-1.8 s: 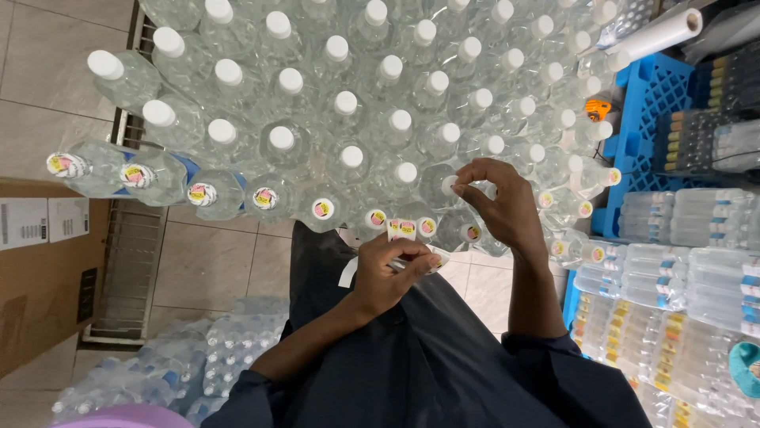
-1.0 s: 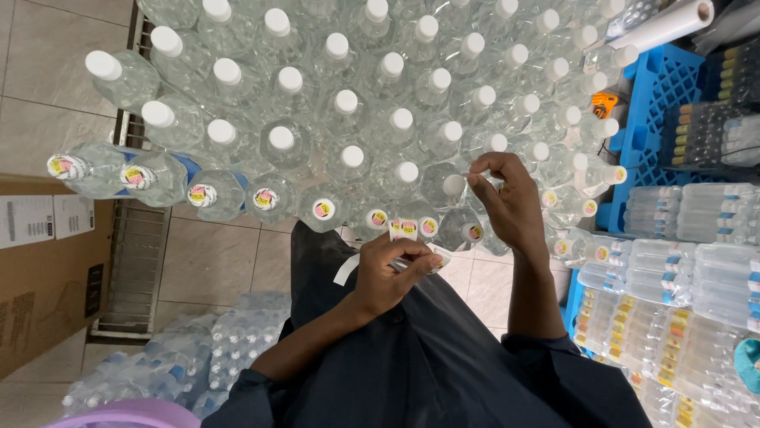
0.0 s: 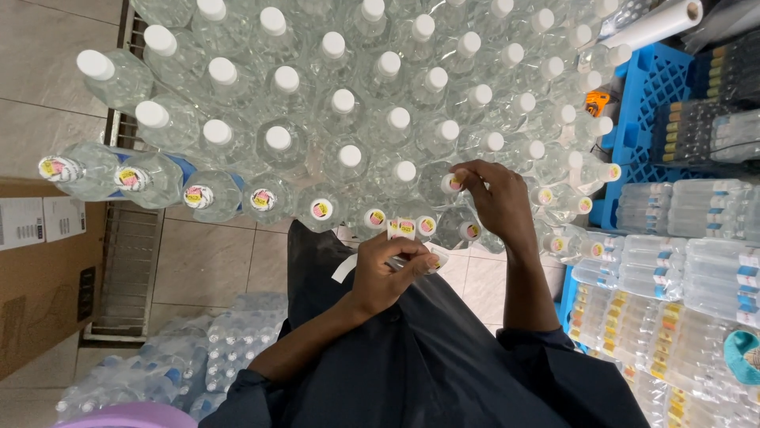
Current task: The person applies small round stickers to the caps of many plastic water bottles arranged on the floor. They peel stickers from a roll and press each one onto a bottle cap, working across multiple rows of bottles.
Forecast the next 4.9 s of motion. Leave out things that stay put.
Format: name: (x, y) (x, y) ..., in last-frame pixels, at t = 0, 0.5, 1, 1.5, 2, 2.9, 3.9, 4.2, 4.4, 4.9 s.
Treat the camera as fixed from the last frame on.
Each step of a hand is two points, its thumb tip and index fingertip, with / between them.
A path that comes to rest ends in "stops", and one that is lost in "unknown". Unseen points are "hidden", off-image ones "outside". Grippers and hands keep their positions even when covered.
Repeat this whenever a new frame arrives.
strip of round stickers on white backing: (404, 234) (374, 231) (340, 241) (358, 262) (364, 268) (396, 281) (378, 295) (360, 277) (342, 268) (299, 241)
round yellow and pink sticker: hidden hidden (371, 263) (402, 173) stops
round yellow and pink sticker: hidden hidden hidden hidden hidden hidden hidden hidden (381, 286) (335, 271)
left hand: (435, 255)/(427, 257) (403, 250)/(393, 255) (373, 268)/(365, 260) (380, 301)/(372, 297) (384, 312)/(376, 305) (366, 273)/(391, 243) (412, 313)/(409, 284) (406, 306)/(391, 276) (378, 285)/(374, 273) (331, 267)/(332, 262)
right hand: (456, 170)/(452, 177) (413, 261)/(409, 250) (377, 267)/(374, 258) (406, 170)/(410, 174) (401, 166)/(412, 169) (437, 279)/(437, 261) (423, 302)/(421, 286) (402, 284)/(406, 271) (383, 294)/(386, 275) (337, 273)/(332, 265)

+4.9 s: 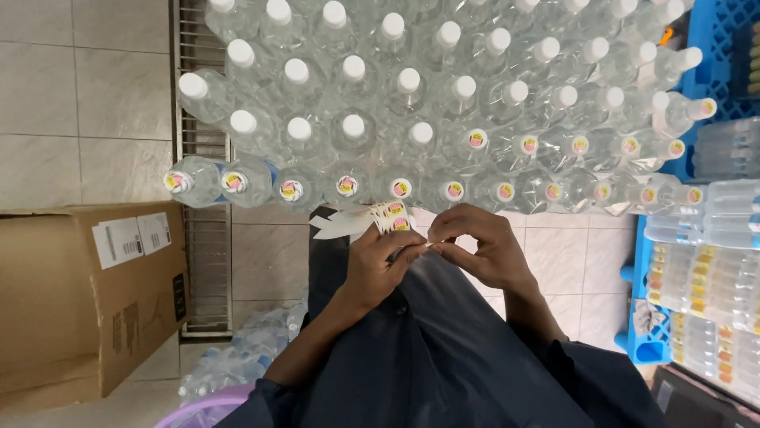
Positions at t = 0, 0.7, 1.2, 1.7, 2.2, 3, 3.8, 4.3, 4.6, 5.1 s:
strip of round stickers on white backing: (392, 220) (384, 204) (388, 200) (387, 203) (378, 208) (370, 200) (353, 215) (331, 219) (340, 216) (375, 205)
round yellow and pink sticker: (431, 244) (425, 229) (430, 216) (449, 164) (421, 132) stops
round yellow and pink sticker: hidden hidden hidden hidden hidden hidden (368, 135) (352, 127) (355, 121) (360, 125)
left hand: (423, 242)/(423, 237) (420, 228)/(419, 219) (425, 220)/(423, 211) (428, 227)/(415, 224) (418, 229)/(406, 230) (401, 214)/(395, 222) (394, 225)/(385, 230) (368, 235)/(362, 239) (377, 238)/(367, 241) (409, 221)/(399, 232)
right hand: (434, 246)/(429, 238) (429, 230)/(428, 221) (433, 221)/(432, 212) (446, 169)/(449, 159) (422, 131)/(430, 127) (409, 213)/(407, 184) (370, 135)/(372, 130) (357, 125)/(360, 122) (352, 118)/(359, 104) (410, 232)/(409, 209)

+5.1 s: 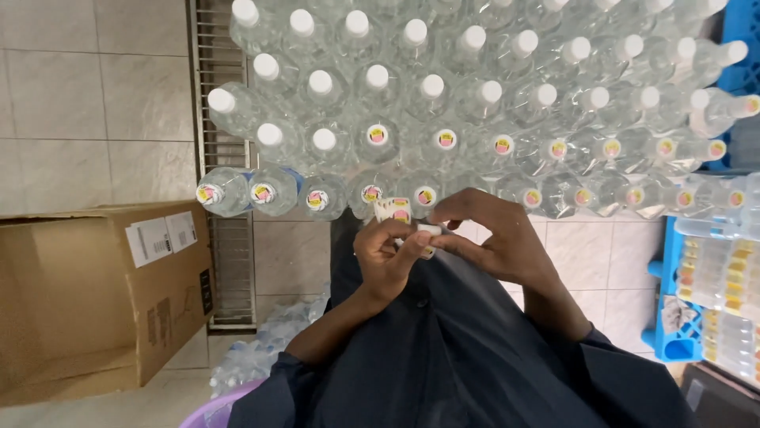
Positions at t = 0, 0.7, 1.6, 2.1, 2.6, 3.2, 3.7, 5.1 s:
strip of round stickers on white backing: (395, 215) (424, 209) (433, 204) (439, 199) (449, 192) (457, 192) (460, 185) (458, 192)
round yellow and pink sticker: hidden (479, 213) (484, 94) stops
round yellow and pink sticker: hidden hidden hidden hidden hidden (497, 206) (503, 196) (534, 91)
left hand: (429, 230)/(419, 240) (465, 228)/(452, 229) (471, 224)/(457, 229) (473, 220)/(461, 227) (475, 212)/(466, 213) (494, 209)/(486, 203) (504, 204)/(490, 206) (503, 214)/(482, 221)
right hand: (432, 243)/(430, 220) (478, 211)/(476, 205) (491, 91)/(499, 65) (502, 91)/(494, 89) (495, 210)/(491, 193) (510, 209)/(509, 197) (518, 190)/(513, 187) (540, 74)/(534, 83)

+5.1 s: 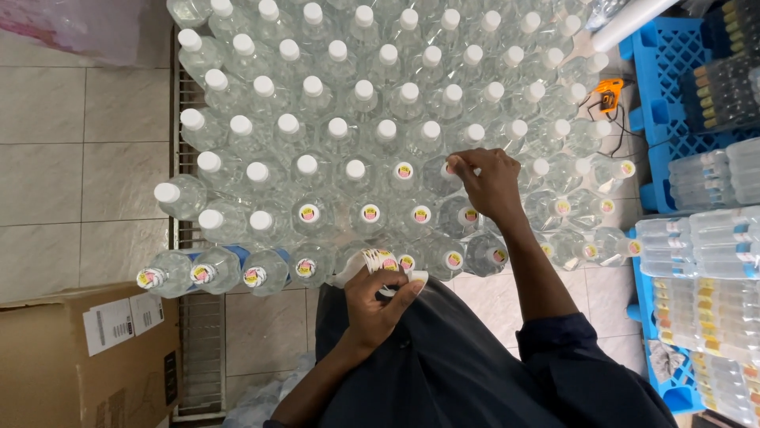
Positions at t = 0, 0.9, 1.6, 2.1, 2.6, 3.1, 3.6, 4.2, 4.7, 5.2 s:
strip of round stickers on white backing: (382, 263) (390, 263) (406, 263) (395, 262) (395, 260) (396, 258) (397, 257) (383, 277) (414, 285) (466, 283)
round yellow and pink sticker: hidden (433, 274) (509, 174) (501, 169) stops
round yellow and pink sticker: hidden hidden hidden hidden hidden hidden hidden (415, 299) (454, 310) (562, 174)
left hand: (424, 281)/(408, 289) (430, 280)/(422, 276) (435, 280)/(426, 284) (423, 275)/(415, 280) (422, 272)/(415, 279) (424, 272)/(416, 276) (425, 269)/(416, 276) (414, 305)/(407, 298) (451, 306)/(449, 303) (511, 308)/(494, 311)
right hand: (451, 155)/(451, 161) (439, 275)/(432, 267) (508, 173)/(511, 171) (501, 165)/(502, 168) (500, 167)/(500, 169) (493, 160)/(499, 161) (472, 244)/(471, 213) (421, 307)/(419, 299) (458, 314)/(455, 302) (557, 176)/(562, 171)

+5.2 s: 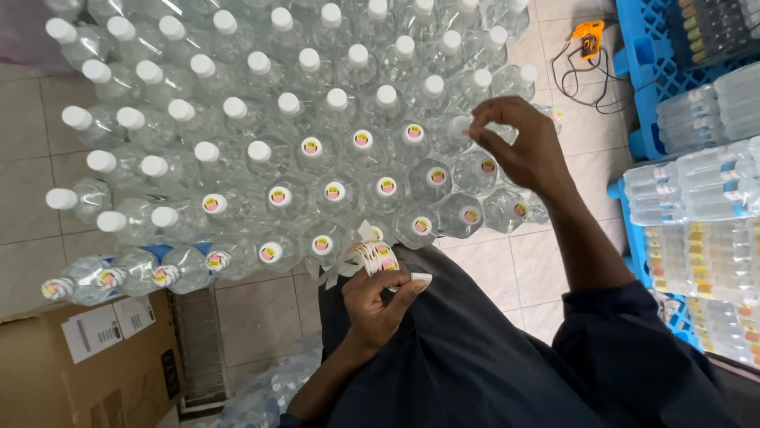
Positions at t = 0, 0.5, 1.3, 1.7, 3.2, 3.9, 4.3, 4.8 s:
strip of round stickers on white backing: (378, 258) (390, 254) (385, 245) (359, 247) (427, 240) (423, 231) (421, 232) (421, 225)
left hand: (424, 280)/(409, 284) (437, 267)/(425, 273) (425, 261)/(412, 269) (388, 265)/(381, 274) (469, 257)/(459, 264) (464, 247)/(454, 254) (450, 248)/(442, 257) (460, 250)/(444, 236)
right hand: (472, 134)/(476, 129) (466, 126)/(464, 123) (461, 118)/(461, 116) (445, 191)/(446, 164) (517, 120)/(519, 119) (503, 117)/(507, 106) (531, 96)/(522, 91) (477, 242)/(472, 235)

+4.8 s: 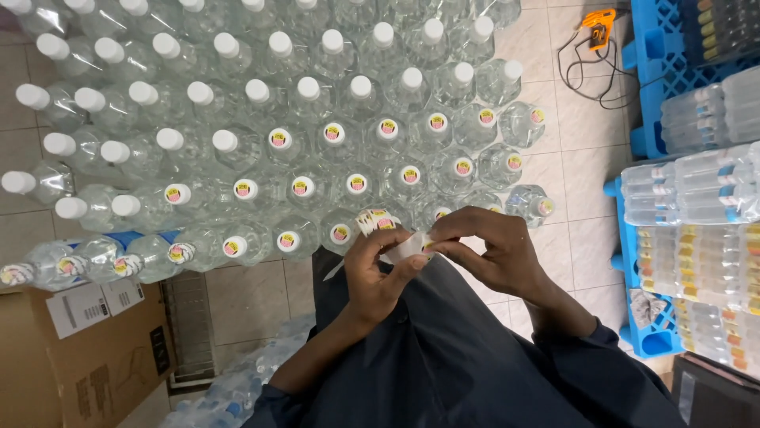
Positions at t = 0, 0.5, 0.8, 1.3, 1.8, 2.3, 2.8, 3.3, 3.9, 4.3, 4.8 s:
strip of round stickers on white backing: (381, 226) (388, 230) (390, 233) (391, 230) (391, 227) (383, 226) (379, 223) (362, 229) (356, 231) (359, 224) (360, 224)
round yellow and pink sticker: (426, 244) (438, 249) (447, 248) (516, 62) (511, 62) stops
round yellow and pink sticker: hidden hidden hidden hidden hidden hidden (409, 252) (395, 246) (456, 67) stops
left hand: (421, 253)/(407, 236) (429, 254)/(425, 240) (439, 255)/(425, 254) (438, 250)/(426, 253) (437, 247)/(425, 251) (424, 247)/(413, 253) (417, 252)/(399, 252) (404, 241)/(399, 234) (401, 246)/(389, 249) (401, 236)/(392, 242) (402, 235)/(392, 243)
right hand: (436, 246)/(431, 239) (441, 251)/(434, 241) (447, 246)/(442, 240) (513, 62)/(518, 67) (511, 63)/(517, 62) (538, 53)/(520, 35) (422, 249)/(414, 240) (411, 240)/(402, 233) (464, 59)/(463, 52) (462, 66)/(463, 58) (454, 63)/(457, 60)

